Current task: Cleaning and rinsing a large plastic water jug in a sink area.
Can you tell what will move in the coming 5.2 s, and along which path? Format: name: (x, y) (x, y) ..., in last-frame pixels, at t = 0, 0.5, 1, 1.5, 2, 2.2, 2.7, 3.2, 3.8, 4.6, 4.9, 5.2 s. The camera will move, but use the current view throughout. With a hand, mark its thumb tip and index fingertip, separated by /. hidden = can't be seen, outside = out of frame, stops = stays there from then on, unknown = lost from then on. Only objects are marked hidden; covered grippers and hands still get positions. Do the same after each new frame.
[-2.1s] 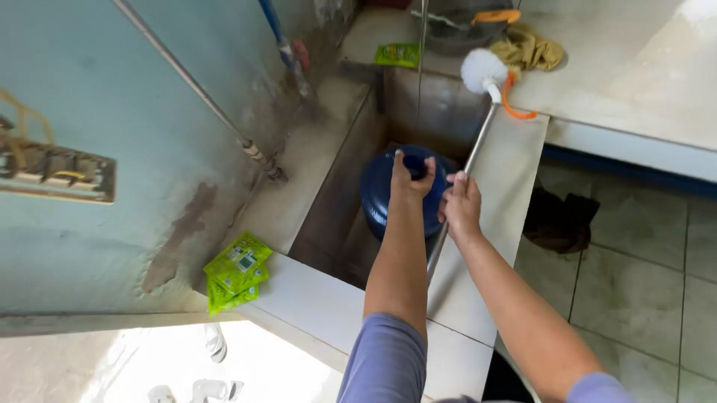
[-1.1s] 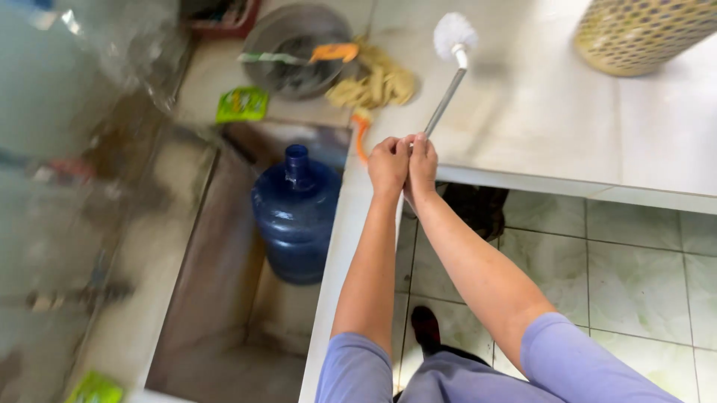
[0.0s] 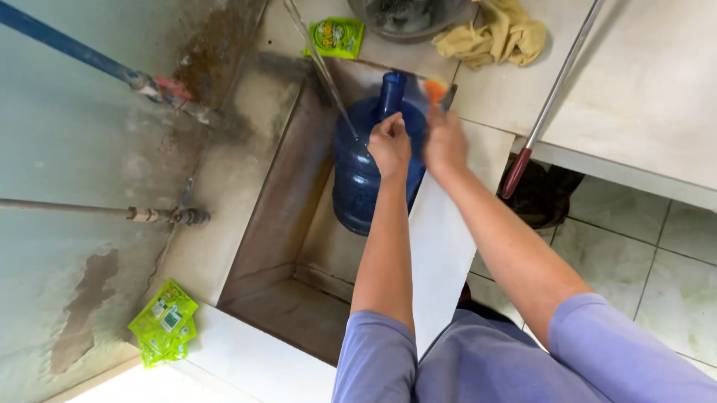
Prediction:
large blue plastic water jug: (372, 166) (364, 177) (357, 165) (297, 260) (293, 291) (276, 277) (296, 269) (286, 270) (297, 251) (292, 249) (294, 248) (286, 255)
small orange scrub brush: (437, 96) (398, 18) outside (298, 278) (275, 255) (259, 252) (273, 256) (278, 273) (268, 220) (267, 225) (287, 250) (270, 256)
left hand: (399, 119)/(398, 114) (382, 99)/(370, 93) (390, 129)/(366, 114) (294, 251)/(277, 247) (313, 253)/(299, 253) (276, 263)/(262, 261) (268, 269)/(256, 279) (281, 257)/(266, 267) (289, 252)/(271, 260) (287, 249)/(267, 256) stops
right hand: (436, 107)/(434, 124) (404, 51)/(398, 30) (409, 20)/(406, 16) (324, 261)/(321, 252) (308, 236)/(309, 226) (305, 226)/(306, 217) (309, 244)/(306, 236) (325, 254)/(323, 244) (300, 208)/(301, 200) (297, 215)/(293, 210) (322, 243)/(314, 239) (305, 249)/(299, 244)

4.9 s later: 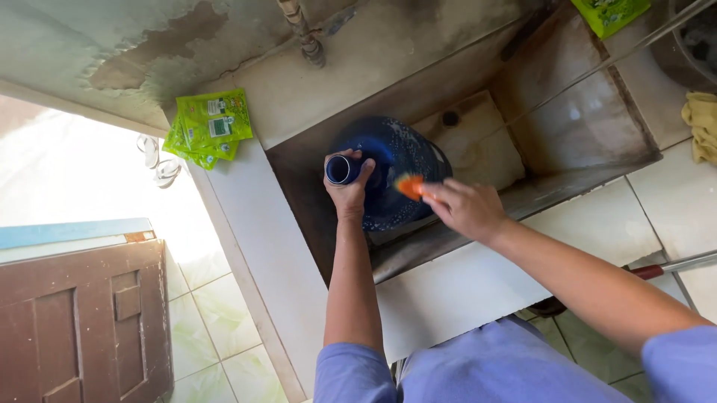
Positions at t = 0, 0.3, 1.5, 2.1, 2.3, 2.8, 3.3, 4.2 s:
large blue plastic water jug: (392, 175) (381, 174) (382, 185) (379, 178) (383, 185) (412, 170) (379, 184) (519, 148)
small orange scrub brush: (417, 188) (387, 171) (393, 137) (398, 211) (392, 148) (450, 114) (423, 158) (629, 135)
left hand: (372, 161)/(351, 153) (371, 161)/(350, 154) (357, 167)/(336, 161) (359, 162)/(337, 156) (361, 165)/(339, 159) (415, 153)/(392, 144) (343, 163)/(326, 160) (528, 137)/(506, 129)
right hand: (423, 194)/(417, 183) (397, 182)/(394, 172) (400, 145)/(400, 136) (407, 214)/(403, 202) (397, 158)/(396, 149) (455, 117)/(460, 105) (423, 161)/(423, 150) (634, 153)/(648, 132)

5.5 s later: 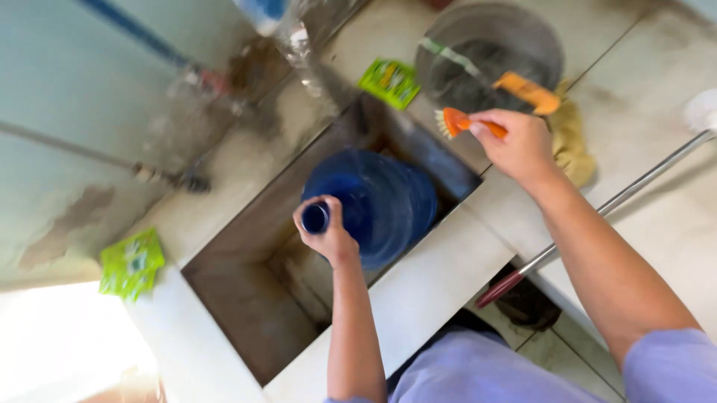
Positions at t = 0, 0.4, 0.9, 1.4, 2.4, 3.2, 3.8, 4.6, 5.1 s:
large blue plastic water jug: (370, 208) (323, 254) (343, 238) (341, 251) (323, 250) (293, 270) (301, 269) (285, 266) (282, 270)
small orange scrub brush: (466, 124) (329, 275) (309, 247) (290, 239) (295, 270) (289, 255) (303, 269) (304, 266) (292, 244)
left hand: (337, 196)/(319, 199) (240, 252)/(242, 257) (266, 267)/(275, 262) (263, 277)/(268, 275) (251, 270)/(247, 267) (256, 257)/(246, 263) (257, 263)/(250, 265) (268, 257)/(249, 261) (274, 265)/(257, 262)
right hand: (472, 129)/(473, 118) (336, 275)/(335, 264) (313, 254)/(313, 247) (295, 245)/(296, 239) (299, 270)/(297, 262) (294, 262)/(293, 256) (307, 277)/(305, 269) (311, 273)/(309, 265) (296, 251)/(297, 243)

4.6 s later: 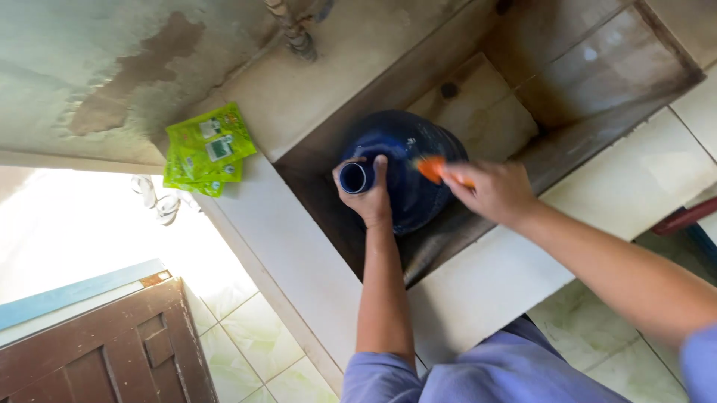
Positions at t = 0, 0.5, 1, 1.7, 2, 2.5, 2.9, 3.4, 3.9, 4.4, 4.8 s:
large blue plastic water jug: (400, 170) (397, 175) (405, 177) (394, 171) (397, 177) (394, 175) (411, 171) (415, 175) (394, 166) (413, 174) (435, 172)
small orange scrub brush: (439, 171) (422, 141) (407, 136) (439, 179) (453, 162) (455, 157) (467, 122) (449, 109) (443, 181) (468, 129) (448, 150)
left hand: (377, 157)/(351, 159) (386, 168)/(363, 161) (405, 182)/(385, 166) (385, 170)/(355, 172) (383, 180)/(360, 174) (393, 178)/(365, 175) (434, 187)/(407, 167) (442, 206)/(430, 183) (367, 157)/(345, 163) (363, 166)/(353, 173) (327, 205)/(344, 200)
right hand: (450, 181)/(445, 171) (428, 150)/(428, 140) (415, 147)/(412, 135) (445, 183)/(446, 170) (457, 170)/(458, 156) (460, 163)/(460, 151) (470, 131)/(470, 120) (453, 113)/(450, 100) (457, 189)/(456, 179) (473, 140)/(474, 124) (454, 152)/(453, 143)

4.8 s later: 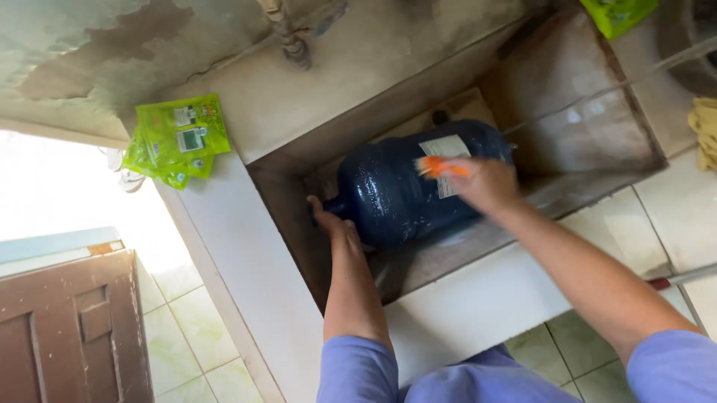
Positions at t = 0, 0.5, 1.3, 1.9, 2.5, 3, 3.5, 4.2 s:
large blue plastic water jug: (420, 185) (425, 199) (429, 209) (408, 204) (416, 205) (411, 205) (424, 214) (432, 208)
small orange scrub brush: (439, 168) (385, 194) (400, 200) (460, 226) (471, 170) (435, 164) (418, 180) (395, 233)
left hand: (306, 196)/(325, 195) (319, 203)/(328, 205) (374, 205)/(368, 192) (428, 227)/(390, 175) (432, 226)/(397, 170) (436, 224)/(397, 172) (378, 194)/(357, 186) (366, 191)/(366, 185)
right hand: (444, 171)/(445, 162) (391, 201)/(391, 194) (406, 201)/(408, 197) (474, 233)/(470, 224) (481, 176)/(480, 166) (441, 169)/(443, 163) (423, 186)/(425, 178) (408, 241)/(406, 233)

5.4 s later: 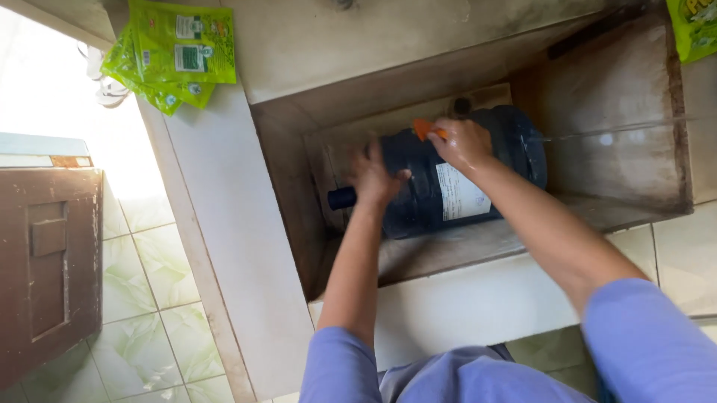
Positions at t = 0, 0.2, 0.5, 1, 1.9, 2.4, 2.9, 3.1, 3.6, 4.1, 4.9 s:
large blue plastic water jug: (448, 174) (447, 166) (455, 171) (452, 170) (431, 142) (424, 151) (429, 155) (434, 156) (433, 159) (432, 171) (431, 170)
small orange scrub brush: (429, 130) (444, 172) (395, 134) (440, 104) (492, 172) (462, 163) (449, 98) (397, 153) (397, 105) (476, 119) (490, 131)
left hand: (405, 174)/(374, 128) (412, 172)/(359, 137) (415, 186)/(360, 140) (409, 178)/(360, 144) (451, 176)/(427, 109) (444, 183)/(430, 112) (389, 166)/(333, 129) (394, 173)/(342, 131) (394, 180)/(345, 136) (441, 150)/(425, 126) (437, 119)/(428, 115)
right hand: (429, 134)/(433, 128) (451, 182)/(453, 169) (398, 138)/(403, 129) (449, 107)/(453, 108) (496, 180)/(504, 160) (470, 171)/(483, 158) (439, 102)/(460, 105) (401, 148)/(415, 139) (393, 108)/(416, 107) (478, 122)/(499, 124) (492, 135)/(510, 129)

